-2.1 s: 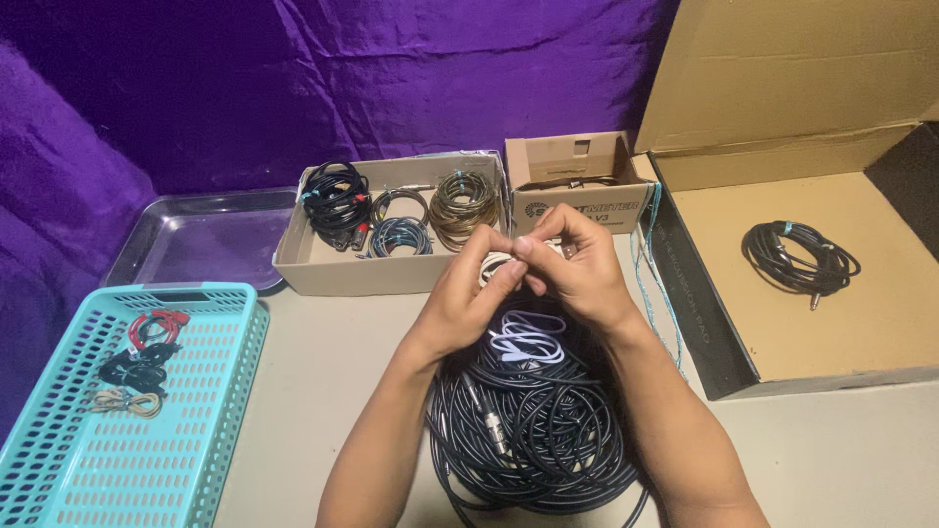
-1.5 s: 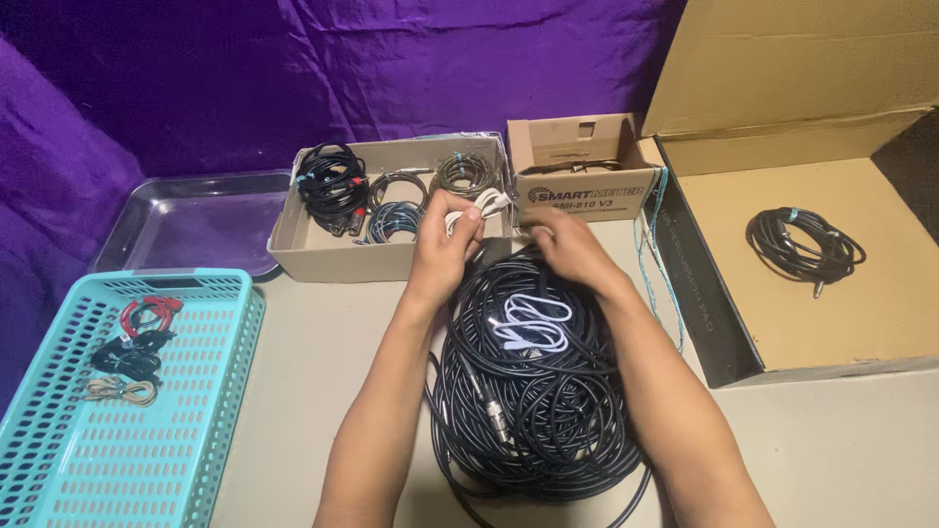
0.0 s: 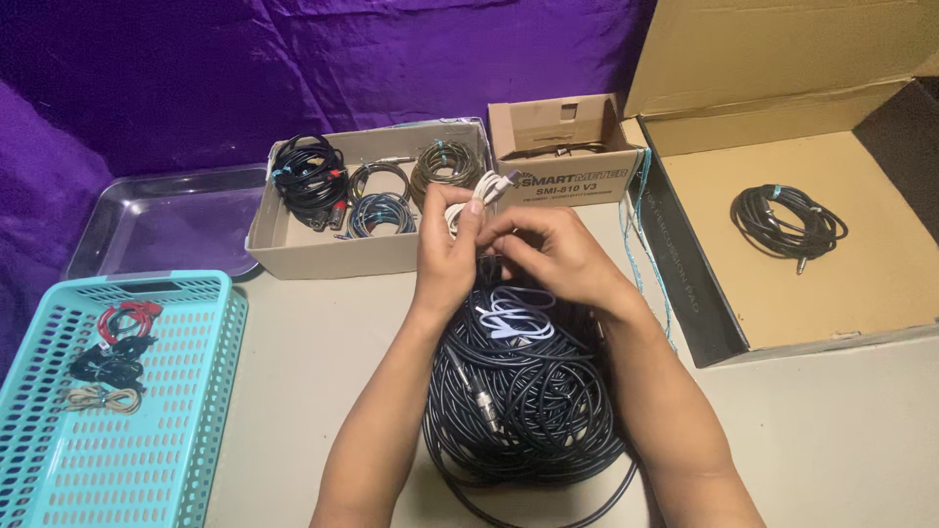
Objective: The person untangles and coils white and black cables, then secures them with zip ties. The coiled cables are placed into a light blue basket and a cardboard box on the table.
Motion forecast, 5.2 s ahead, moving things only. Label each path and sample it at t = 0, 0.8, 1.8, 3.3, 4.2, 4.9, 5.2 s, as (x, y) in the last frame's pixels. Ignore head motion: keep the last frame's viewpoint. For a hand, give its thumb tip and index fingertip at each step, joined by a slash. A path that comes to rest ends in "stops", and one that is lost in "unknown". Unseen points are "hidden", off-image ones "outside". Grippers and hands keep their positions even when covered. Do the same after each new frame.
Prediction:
cream white USB cable: (477, 201) (471, 209) (492, 247) (490, 251) (481, 222) (496, 255) (502, 235)
teal string tie: (489, 210) (494, 217) hidden (500, 245) (481, 222) (510, 255) (502, 238)
left hand: (475, 203)/(472, 202) (466, 212)/(462, 216) (498, 242)/(493, 247) (493, 257)/(488, 246) (474, 235)/(465, 215) (500, 266)/(493, 241) (494, 247)/(498, 218)
right hand: (501, 247)/(485, 242) (513, 240)/(504, 231) (516, 250)/(513, 232) (503, 231)/(505, 219) (490, 243)/(483, 240) (516, 241)/(518, 227) (518, 230)/(509, 233)

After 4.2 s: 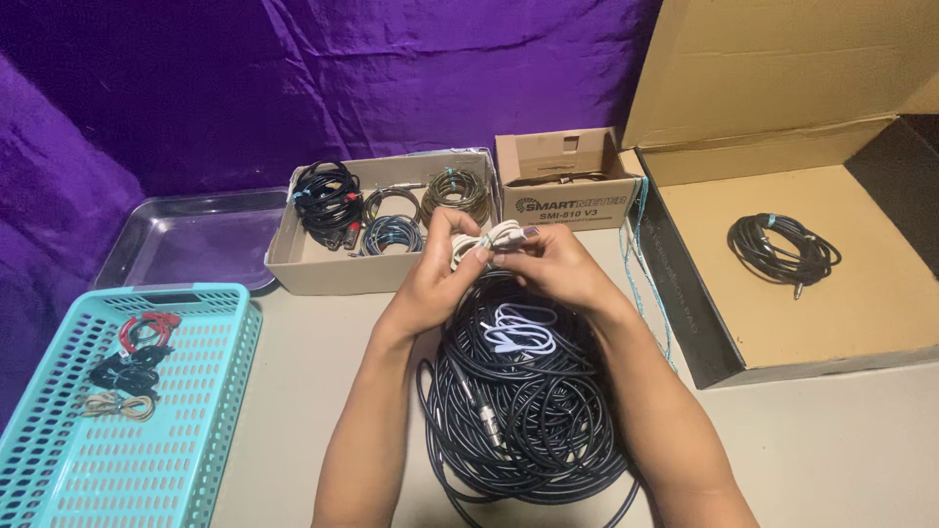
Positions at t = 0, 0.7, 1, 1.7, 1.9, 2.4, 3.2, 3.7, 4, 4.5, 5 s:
cream white USB cable: (490, 241) (504, 270) (510, 252) (492, 225) (497, 238) (522, 243) (504, 250) (503, 247) (505, 268) (505, 261) (501, 237)
teal string tie: (490, 241) (517, 271) (510, 255) (488, 231) (495, 240) (499, 242) (504, 245) (504, 248) (513, 257) (508, 237) (509, 231)
left hand: (484, 252)/(475, 233) (508, 282)/(501, 258) (502, 263)/(506, 237) (486, 232)/(497, 226) (480, 235)/(501, 234) (519, 251)/(520, 240) (503, 240)/(504, 235) (499, 240)/(500, 236) (507, 255)/(506, 242) (507, 247)/(509, 241) (501, 239)/(498, 230)
right hand: (499, 261)/(492, 258) (523, 258)/(525, 244) (525, 248)/(517, 251) (501, 253)/(504, 241) (506, 255)/(506, 256) (530, 233)/(529, 243) (516, 252)/(511, 249) (519, 256)/(509, 243) (518, 257)/(512, 241) (522, 241)/(522, 227) (517, 235)/(514, 239)

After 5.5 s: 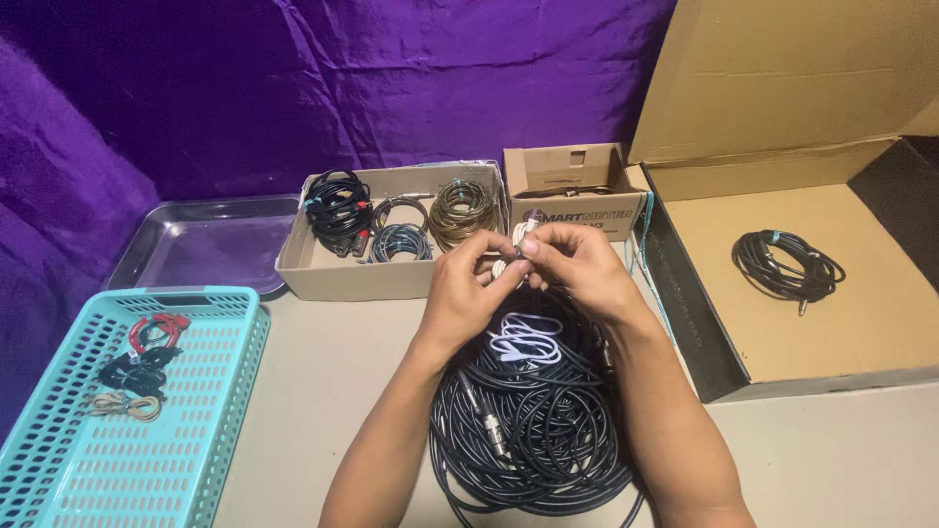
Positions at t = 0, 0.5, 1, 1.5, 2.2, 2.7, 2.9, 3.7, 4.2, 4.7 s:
cream white USB cable: (515, 246) (512, 250) (515, 249) (524, 254) (515, 303) (500, 276) (503, 273) (497, 273) (512, 246) (507, 247)
teal string tie: (518, 249) (513, 244) (515, 243) (515, 249) (501, 299) (512, 289) (512, 284) (513, 266) (513, 255) (509, 250)
left hand: (522, 263)/(514, 254) (483, 239)/(485, 243) (476, 241)/(476, 247) (498, 252)/(497, 259) (509, 261)/(518, 253) (507, 280)/(521, 271) (505, 272)/(517, 266) (508, 272)/(514, 274) (504, 249)/(505, 244) (495, 246)/(495, 246)
right hand: (528, 246)/(521, 255) (532, 241)/(530, 247) (537, 238)/(534, 248) (544, 240)/(526, 240) (512, 301)/(510, 282) (531, 286)/(518, 274) (526, 281)/(522, 263) (527, 288)/(515, 276) (521, 256)/(526, 244) (519, 254)/(525, 242)

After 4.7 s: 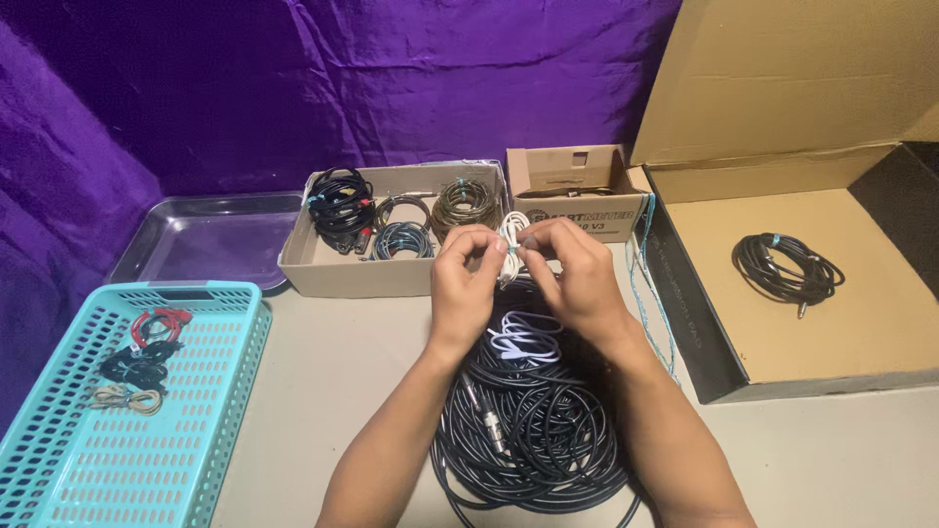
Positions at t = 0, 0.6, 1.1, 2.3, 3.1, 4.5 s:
left hand: (500, 245)/(500, 245) (509, 253)/(504, 247) (510, 264)/(511, 256) (507, 255)/(506, 245) (515, 259)/(512, 246) (495, 263)/(486, 260)

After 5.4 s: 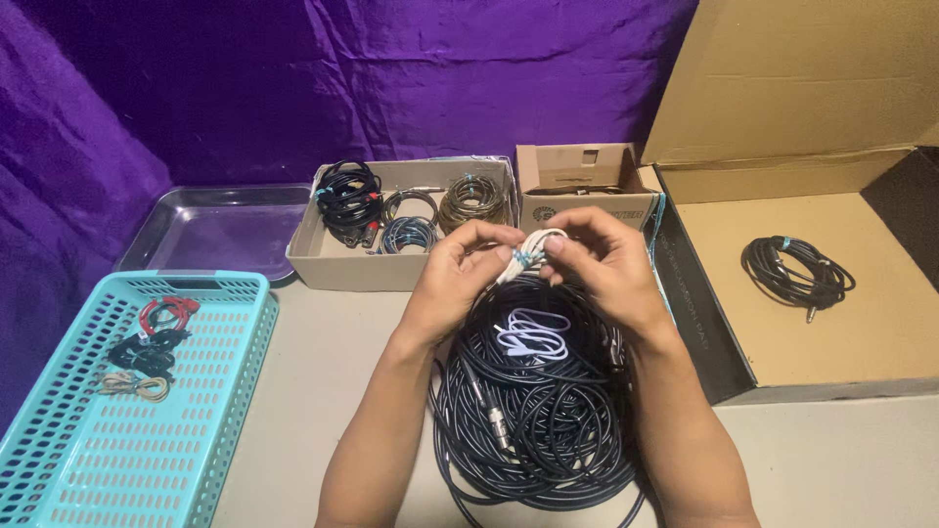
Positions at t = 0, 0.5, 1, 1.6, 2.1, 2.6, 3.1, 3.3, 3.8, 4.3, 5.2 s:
cream white USB cable: (528, 257) (488, 268) (335, 313) (121, 381) (122, 418) (120, 422) (124, 416) stops
teal string tie: (524, 258) (488, 268) (342, 312) (129, 379) hidden hidden hidden hidden hidden hidden (122, 417)
left hand: (507, 249)/(518, 236) (481, 276)/(489, 249) (342, 316)/(342, 289) (121, 375)/(101, 363) (115, 405)/(117, 419) (128, 422)/(127, 443) (131, 419)/(137, 420) (129, 420)/(138, 425) (119, 398)/(128, 403) (272, 314)/(271, 304) (525, 365)/(531, 312)
right hand: (552, 241)/(546, 223) (525, 256)/(524, 245) (395, 296)/(391, 299) (194, 371)/(190, 367) (160, 400)/(166, 395) (170, 392)/(171, 390) (164, 392)/(171, 388) (164, 389)/(170, 388) (179, 361)/(188, 363) (311, 297)/(317, 303) (544, 353)/(540, 314)

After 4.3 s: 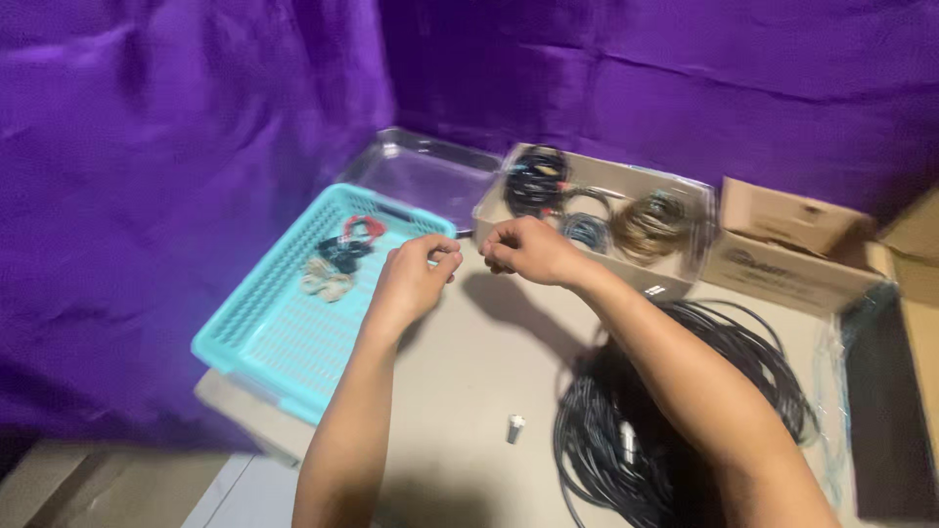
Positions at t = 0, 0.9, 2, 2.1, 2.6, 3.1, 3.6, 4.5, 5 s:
bright white looped cable: (673, 353) (672, 356) (626, 276) (619, 272) (610, 262) (591, 224) (571, 212) (669, 269) (693, 306)
left hand: (457, 255)/(453, 247) (671, 380)/(689, 332) (627, 256)/(628, 255) (621, 253)/(623, 253) (610, 241)/(621, 244) (583, 207)/(595, 210) (555, 194)/(570, 193) (667, 255)/(671, 256) (700, 294)/(691, 295)
right hand: (487, 251)/(487, 258) (697, 375)/(702, 336) (755, 309)/(760, 299) (745, 314)/(762, 313) (716, 341)/(722, 312) (725, 350)/(724, 306) (733, 357)/(731, 313) (709, 336)/(714, 314) (776, 251)/(774, 244)

